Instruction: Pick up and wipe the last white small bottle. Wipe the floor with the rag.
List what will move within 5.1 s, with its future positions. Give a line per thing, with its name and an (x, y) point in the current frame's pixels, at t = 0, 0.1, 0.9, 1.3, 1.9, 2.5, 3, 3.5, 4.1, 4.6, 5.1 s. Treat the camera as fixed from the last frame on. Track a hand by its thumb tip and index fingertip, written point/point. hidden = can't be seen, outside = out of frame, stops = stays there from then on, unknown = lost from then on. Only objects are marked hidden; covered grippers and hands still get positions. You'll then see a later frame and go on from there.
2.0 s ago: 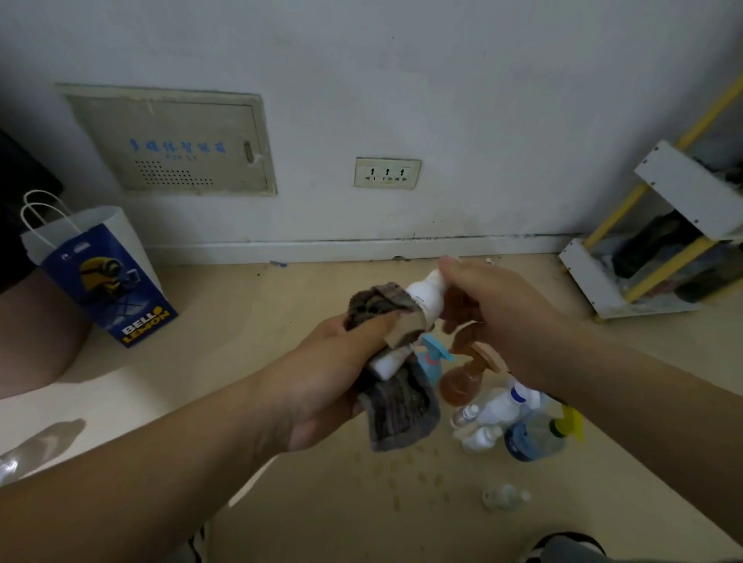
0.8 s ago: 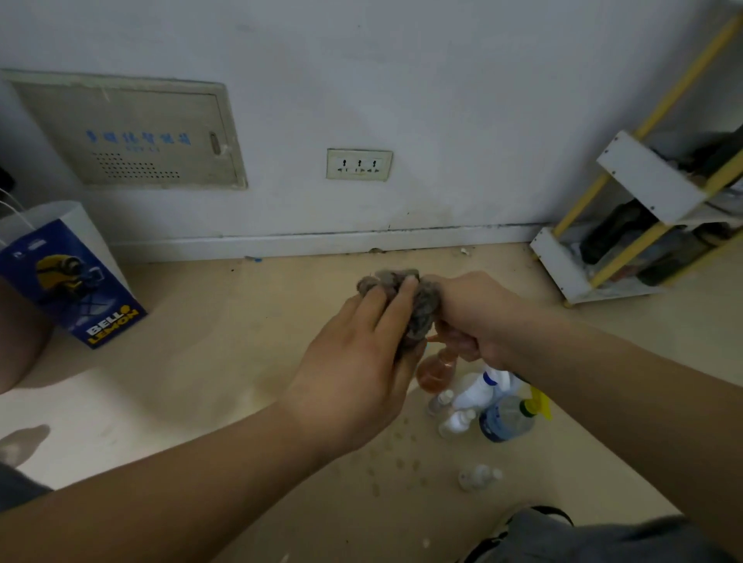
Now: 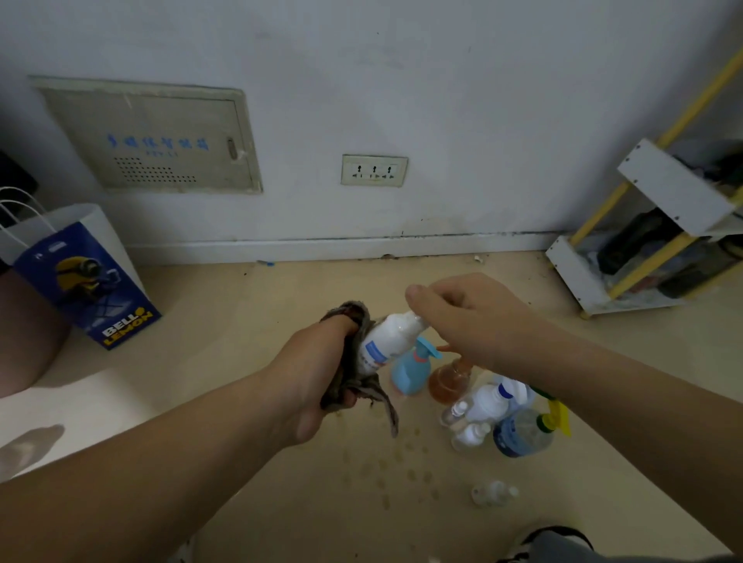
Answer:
dark gray rag: (351, 360) (355, 363) (395, 338) (363, 389) (367, 349) (396, 316) (386, 349) (386, 367) (461, 471) (432, 493) (423, 472)
small white mist bottle with blue label: (389, 340) (390, 343) (423, 341) (405, 336) (412, 337) (412, 380) (421, 365) (424, 369) (527, 423) (533, 476) (519, 483)
left hand: (357, 323)/(374, 334) (361, 315)/(375, 331) (390, 326)/(400, 340) (365, 339)/(372, 364) (357, 299)/(381, 318) (414, 318)/(421, 315) (373, 287)/(401, 326) (371, 319)/(398, 325) (464, 403)/(478, 422) (453, 461)/(431, 481) (430, 456)/(429, 482)
right hand: (407, 281)/(449, 324) (408, 282)/(454, 325) (436, 303)/(464, 330) (426, 251)/(457, 328) (396, 342)/(398, 349) (394, 370)/(413, 377) (394, 366)/(423, 374) (398, 370)/(443, 376) (507, 433)/(546, 449) (525, 482)/(541, 480) (531, 486)/(555, 473)

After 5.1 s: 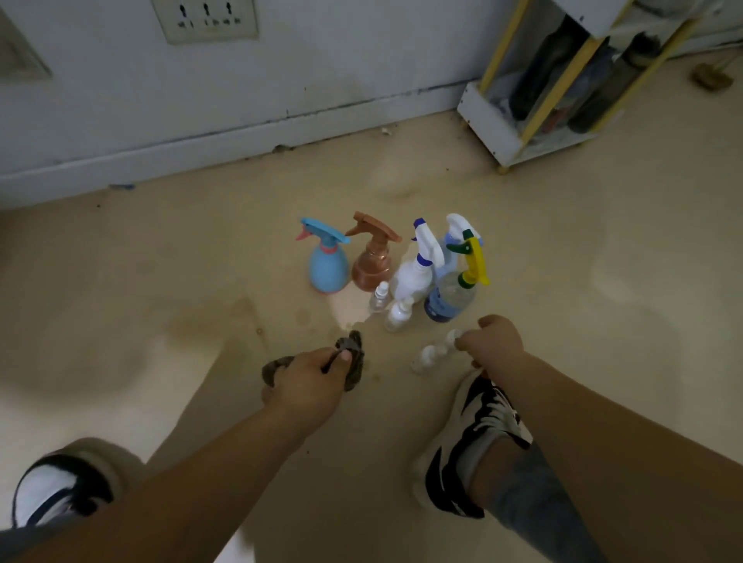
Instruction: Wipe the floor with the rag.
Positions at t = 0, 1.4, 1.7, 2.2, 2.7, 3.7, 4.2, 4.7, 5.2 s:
dark gray rag: (342, 360) (346, 355) (248, 308) (349, 438) (217, 379) (295, 352) (164, 297) (285, 398) (305, 362)
left hand: (346, 342)/(353, 367) (348, 392)/(372, 371) (260, 345)/(264, 314) (318, 494)/(342, 485) (203, 407)/(228, 380) (286, 378)/(304, 364) (192, 321)/(186, 289) (289, 363)/(304, 351) (329, 322)/(333, 323)
right hand: (459, 341)/(481, 323) (362, 331)/(352, 329) (329, 346)/(324, 352) (314, 362)/(316, 370) (191, 344)/(186, 346) (263, 294)/(256, 292) (255, 308)/(253, 318) (328, 347)/(321, 348) (345, 336)/(337, 320)

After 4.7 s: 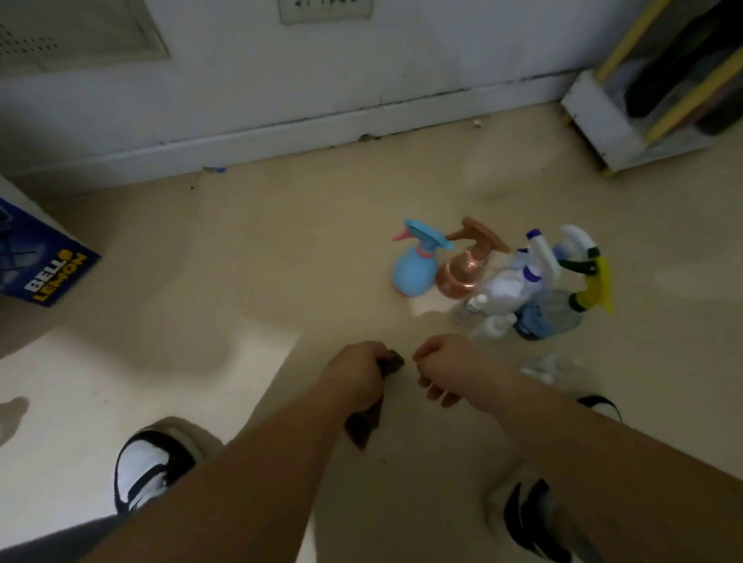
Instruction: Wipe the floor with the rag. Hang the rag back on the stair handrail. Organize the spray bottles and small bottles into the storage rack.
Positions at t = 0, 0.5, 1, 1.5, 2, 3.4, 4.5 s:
dark gray rag: (369, 406) (420, 385) outside hidden hidden hidden hidden
left hand: (375, 370)/(388, 358) (453, 346)/(453, 345) outside unknown
right hand: (424, 362)/(414, 361) (465, 362)/(452, 340) outside unknown

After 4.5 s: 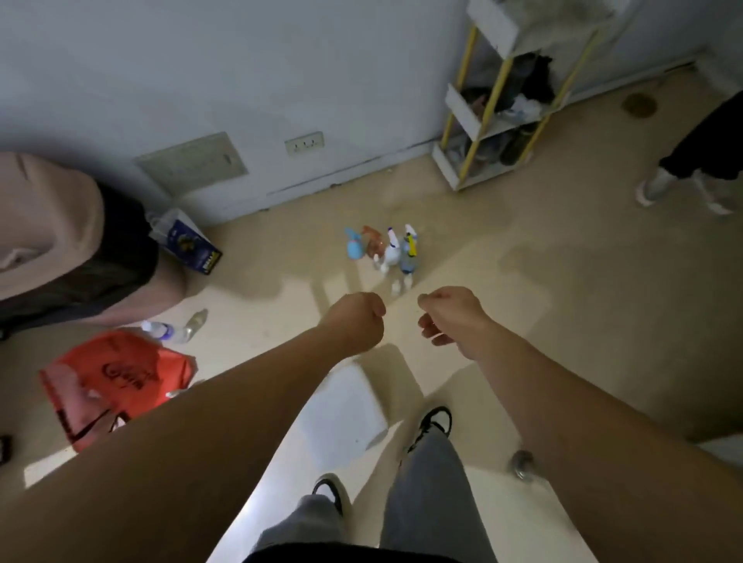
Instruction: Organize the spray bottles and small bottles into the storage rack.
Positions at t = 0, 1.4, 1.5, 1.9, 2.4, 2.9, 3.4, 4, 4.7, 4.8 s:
blue spray bottle with pink nozzle: (354, 246) (354, 246) (354, 246) (361, 242) (362, 242) (363, 242) (362, 237) (369, 143) (482, 19) outside
copper-brown spray bottle: (374, 244) (374, 244) (374, 244) (374, 244) (383, 242) (383, 236) (381, 230) (398, 135) (491, 27) (506, 6)
white spray bottle with blue nozzle: (391, 252) (391, 252) (391, 252) (394, 250) (393, 249) (395, 241) (390, 235) (407, 144) (521, 16) outside
clear spray bottle with yellow trigger: (409, 260) (409, 260) (409, 260) (405, 261) (406, 259) (406, 252) (403, 245) (424, 155) (551, 28) (567, 14)
pale blue spray bottle with white trigger: (409, 236) (409, 236) (409, 236) (408, 235) (406, 231) (411, 224) (406, 216) (433, 116) outside outside
left hand: (370, 318)/(383, 315) (355, 240)/(362, 220) (352, 239)/(359, 221) (360, 239)/(364, 218) (382, 234)/(378, 232) (382, 225)/(379, 225) (380, 220)/(378, 220) (395, 111)/(387, 117) outside outside
right hand: (423, 301)/(422, 312) (387, 241)/(417, 220) (388, 243)/(416, 220) (393, 241)/(406, 227) (390, 235)/(402, 223) (397, 227)/(408, 215) (393, 222)/(402, 209) (413, 116)/(426, 102) outside outside

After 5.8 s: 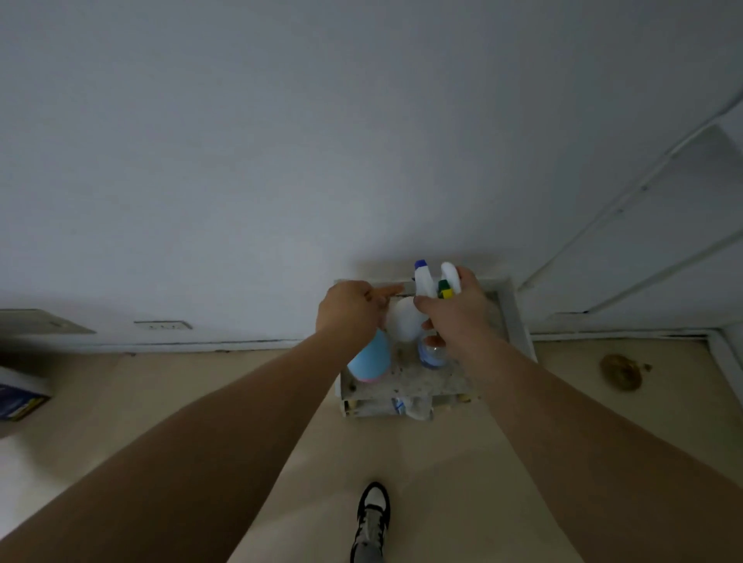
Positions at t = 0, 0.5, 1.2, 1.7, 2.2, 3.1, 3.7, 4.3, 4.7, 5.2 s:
small white mist bottle with blue label: hidden hidden hidden hidden hidden (218, 527) (225, 501) (232, 494) (237, 488) (278, 525)
small white mist bottle: hidden hidden hidden hidden hidden (206, 540) (189, 532) (211, 543) (203, 524) (205, 545)
small stout white bottle: (202, 506) (202, 506) (202, 506) (202, 506) (202, 506) (202, 506) (202, 506) (202, 500) (195, 483) (212, 460)
tiny clear bottle: (202, 489) (202, 489) (202, 489) (202, 489) (202, 489) (202, 489) (198, 489) (206, 482) (213, 470) (253, 469)
blue spray bottle with pink nozzle: (369, 358) (375, 349) (372, 338) (368, 355) stops
copper-brown spray bottle: (383, 300) (366, 301) (357, 306) stops
pale blue spray bottle with white trigger: (449, 279) (445, 280) (444, 296) stops
left hand: (375, 294)/(378, 306) (364, 325)/(343, 285) (382, 351)/(362, 333) (203, 494)/(204, 497) (163, 562)/outside (204, 545)/(206, 532) (188, 529)/(182, 525) (201, 503)/(196, 502) (193, 485)/(189, 485) (214, 470)/(204, 468)
right hand: (418, 300)/(446, 268) (408, 294)/(447, 272) (414, 373)/(424, 381) (251, 449)/(253, 461) (188, 501)/(190, 509) (204, 532)/(204, 529) (187, 491)/(195, 488) (192, 490)/(193, 486) (202, 465)/(208, 467) (244, 462)/(244, 463)

